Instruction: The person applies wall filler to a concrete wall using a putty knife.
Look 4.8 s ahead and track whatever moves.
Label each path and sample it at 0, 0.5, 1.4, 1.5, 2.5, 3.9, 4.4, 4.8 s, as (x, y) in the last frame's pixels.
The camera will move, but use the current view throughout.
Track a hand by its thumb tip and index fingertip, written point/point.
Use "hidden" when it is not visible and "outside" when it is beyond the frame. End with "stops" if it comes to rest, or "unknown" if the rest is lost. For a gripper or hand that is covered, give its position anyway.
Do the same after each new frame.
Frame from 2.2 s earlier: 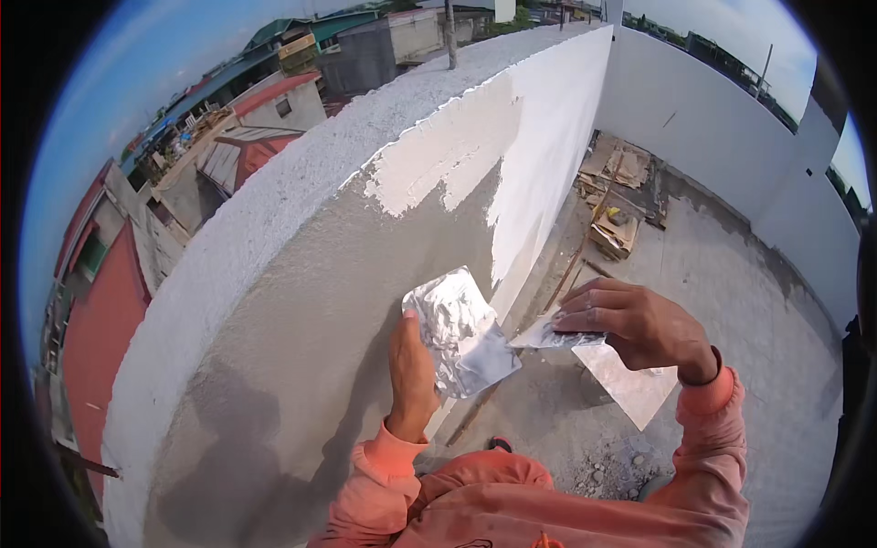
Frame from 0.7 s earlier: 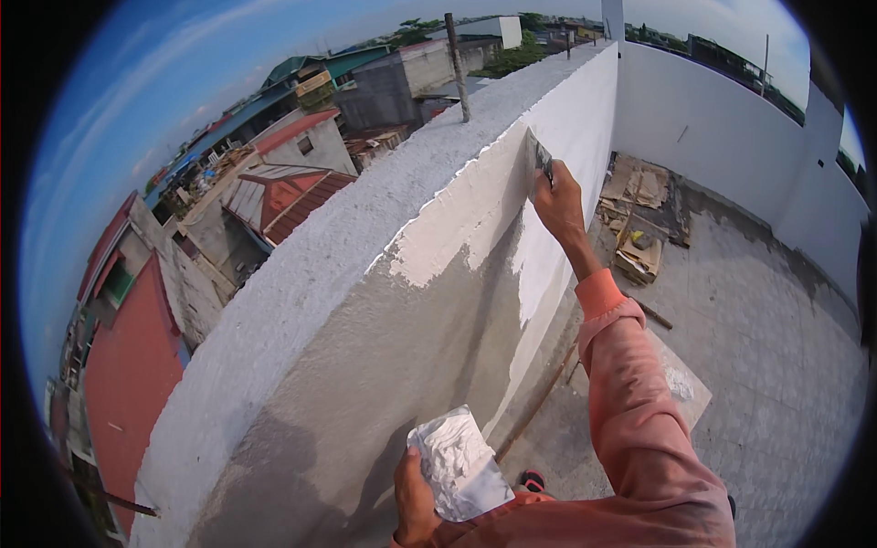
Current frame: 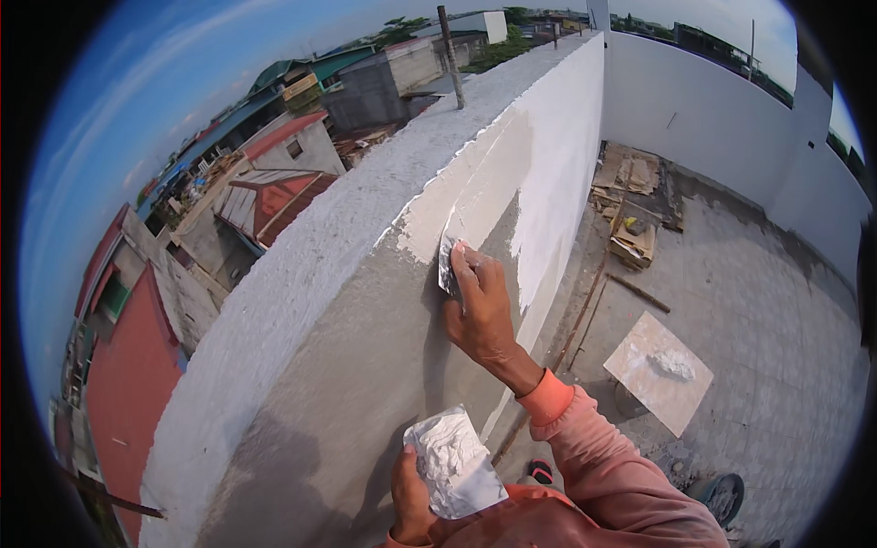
metal plate loaded with white filler: (455, 463) (456, 465) (450, 465) (450, 464) (485, 399) (501, 381) (504, 383) (507, 395)
flat steel putty knife with dark grip: (448, 264) (554, 136) (454, 236) (452, 243) (589, 379) (540, 440) (544, 430) (559, 398)
left hand: (410, 446)/(436, 430) (409, 449)/(438, 432) (401, 449)/(433, 436) (403, 449)/(433, 435) (431, 375)/(470, 354) (465, 364)/(502, 348) stops
right hand: (461, 298)/(456, 246) (554, 152)/(554, 141) (466, 271)/(462, 217) (464, 282)/(458, 227) (589, 414)/(584, 393) (559, 461)/(546, 449) (567, 448)/(546, 435) (566, 423)/(556, 402)

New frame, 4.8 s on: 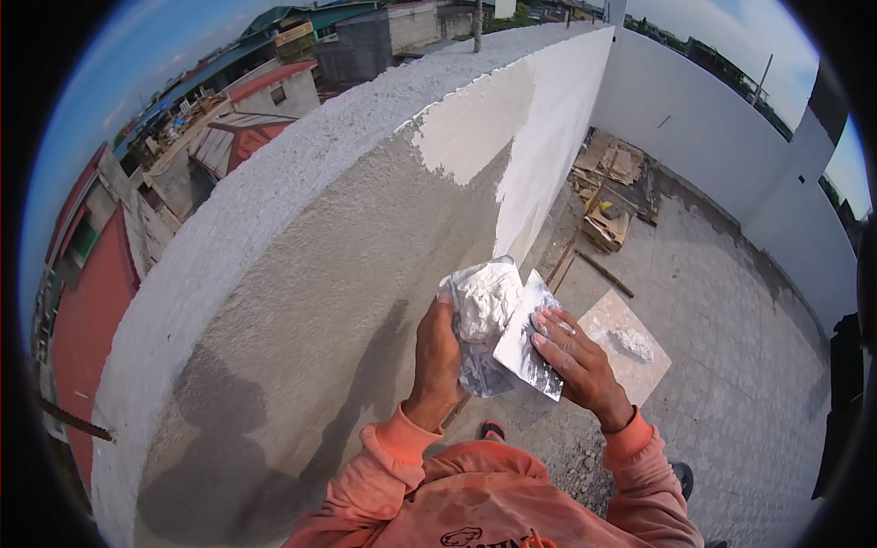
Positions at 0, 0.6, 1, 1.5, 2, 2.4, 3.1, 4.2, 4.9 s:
metal plate loaded with white filler: (481, 326) (488, 338) (491, 367) (491, 355) (483, 325) (494, 326) (484, 338) (491, 324) (518, 354)
flat steel putty knife with dark grip: (534, 336) (589, 291) (549, 293) (543, 363) (606, 309) (559, 341) (596, 306) (583, 353) (546, 316)
left hand: (445, 291)/(481, 283) (443, 302)/(474, 295) (462, 330)/(492, 326) (462, 313)/(492, 314) (446, 289)/(478, 284) (457, 293)/(491, 287) (446, 298)/(478, 294) (454, 289)/(486, 289) (480, 318)/(506, 321)
right hand: (538, 365)/(533, 336) (600, 310)/(593, 295) (568, 262)/(544, 279) (547, 328)/(537, 346) (619, 330)/(613, 309) (549, 359)/(562, 332) (624, 290)/(600, 291) (593, 322)/(587, 352) (561, 291)/(536, 308)

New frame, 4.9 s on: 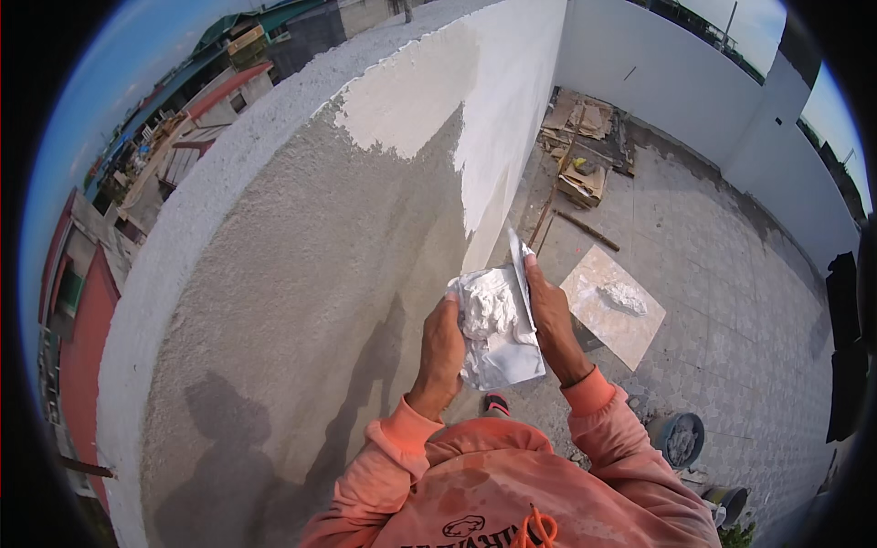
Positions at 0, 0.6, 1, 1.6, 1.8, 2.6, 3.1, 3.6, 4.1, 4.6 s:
metal plate loaded with white filler: (496, 327) (464, 310) (472, 313) (470, 305) (472, 306) (450, 320) (427, 369) (430, 374) (425, 359) (434, 337)
flat steel putty knife with dark grip: (522, 282) (582, 273) (522, 316) (507, 324) (507, 326) (544, 228) (476, 116) (439, 157) (451, 308) (458, 353)
left hand: (450, 294)/(480, 294) (415, 286)/(445, 278) (433, 295)/(457, 289) (434, 289)/(458, 285) (434, 290)/(458, 284) (405, 309)/(425, 301) (381, 362)/(394, 350) (386, 361)/(407, 359) (385, 345)/(407, 338) (398, 327)/(420, 318)
right hand: (534, 254)/(512, 275) (590, 287)/(586, 275) (567, 327)/(540, 308) (548, 336)/(508, 321) (541, 343)/(510, 323) (559, 234)/(546, 227) (482, 125)/(479, 118) (444, 177)/(446, 145) (492, 315)/(452, 293) (487, 373)/(455, 351)

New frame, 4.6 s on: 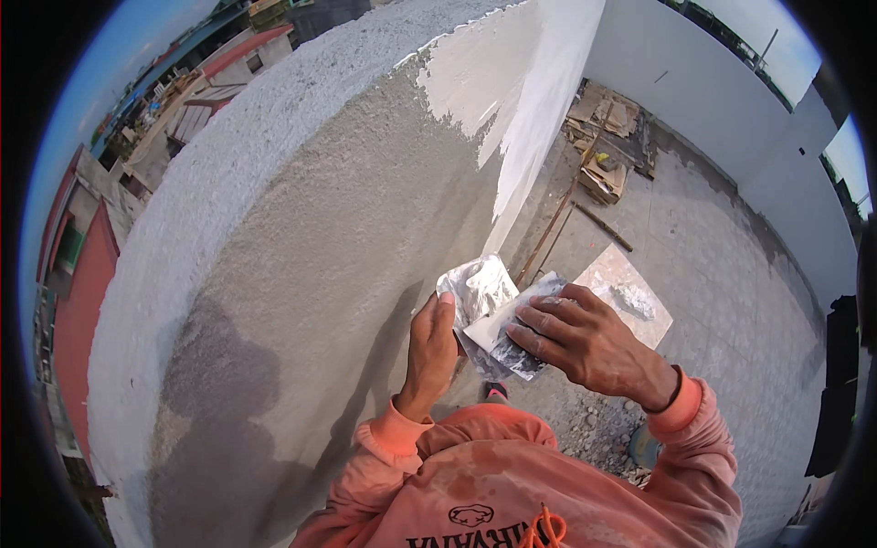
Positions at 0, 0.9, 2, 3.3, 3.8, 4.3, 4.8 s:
metal plate loaded with white filler: (482, 310) (477, 320) (466, 369) (468, 374) (474, 376) (469, 370) (466, 370)
flat steel putty knife with dark grip: (518, 327) (557, 156) (497, 154) (519, 107) (467, 169) (560, 100) (530, 82)
left hand: (446, 295)/(467, 288) (434, 305)/(456, 300) (433, 348)/(445, 358) (433, 354)/(442, 366) (440, 356)/(455, 356) (432, 352)/(449, 355) (429, 352)/(441, 361)
right hand: (546, 351)/(517, 325) (561, 161)/(553, 157) (501, 180)/(505, 139) (516, 127)/(520, 107) (471, 211)/(473, 154) (563, 102)/(561, 97) (532, 95)/(535, 84)

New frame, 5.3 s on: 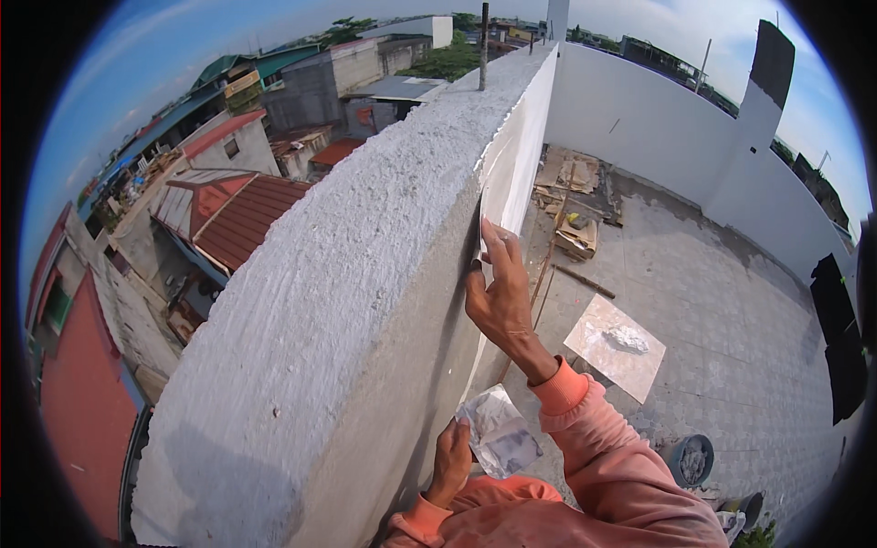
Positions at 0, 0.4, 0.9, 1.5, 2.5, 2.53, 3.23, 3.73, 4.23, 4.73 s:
metal plate loaded with white filler: (499, 433) (491, 432) (487, 434) (482, 448) (490, 372) (492, 368) (487, 355) (479, 403) (480, 419) (483, 412)
flat steel putty knife with dark grip: (482, 236) (549, 180) (516, 145) (448, 269) (553, 377) (550, 374) (576, 324) (502, 223) (488, 259) (506, 314)
left hand: (463, 421)/(474, 422) (456, 420)/(471, 416) (452, 423)/(465, 422) (442, 431)/(458, 429) (449, 343)/(478, 337) (450, 340)/(478, 335) (449, 332)/(463, 328) (442, 382)/(453, 377) (440, 398)/(456, 394) (446, 391)/(460, 385)
right hand: (483, 274)/(487, 220) (547, 195)/(544, 191) (515, 165)/(514, 146) (462, 328)/(457, 252) (595, 391)/(564, 371) (590, 392)/(558, 372) (603, 322)/(577, 315) (509, 237)/(504, 227) (487, 278)/(491, 244) (516, 331)/(508, 316)

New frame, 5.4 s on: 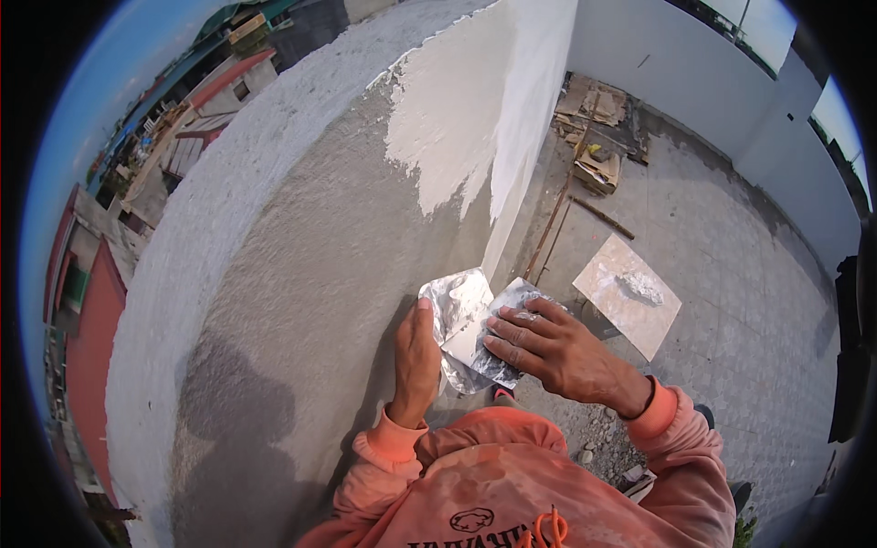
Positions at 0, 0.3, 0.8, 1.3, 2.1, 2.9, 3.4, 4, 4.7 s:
metal plate loaded with white filler: (460, 326) (479, 321) (446, 360) (440, 397) (417, 427) (495, 300) (498, 287) (468, 356) (444, 415)
flat steel putty knife with dark grip: (503, 333) (519, 333) (527, 174) (495, 162) (432, 270) (535, 288) (550, 297) (503, 162) (478, 224)
left hand: (423, 300)/(448, 293) (441, 296)/(462, 294) (397, 337)/(417, 328) (392, 375)/(417, 372) (368, 404)/(394, 393) (456, 277)/(478, 277) (456, 266)/(471, 268) (422, 338)/(438, 335) (404, 399)/(424, 395)
right hand: (526, 366)/(492, 336) (553, 350)/(516, 338) (529, 180)/(520, 174) (494, 175)/(496, 164) (438, 306)/(438, 258) (555, 313)/(529, 285) (583, 291)/(556, 286) (510, 169)/(509, 154) (480, 237)/(479, 210)

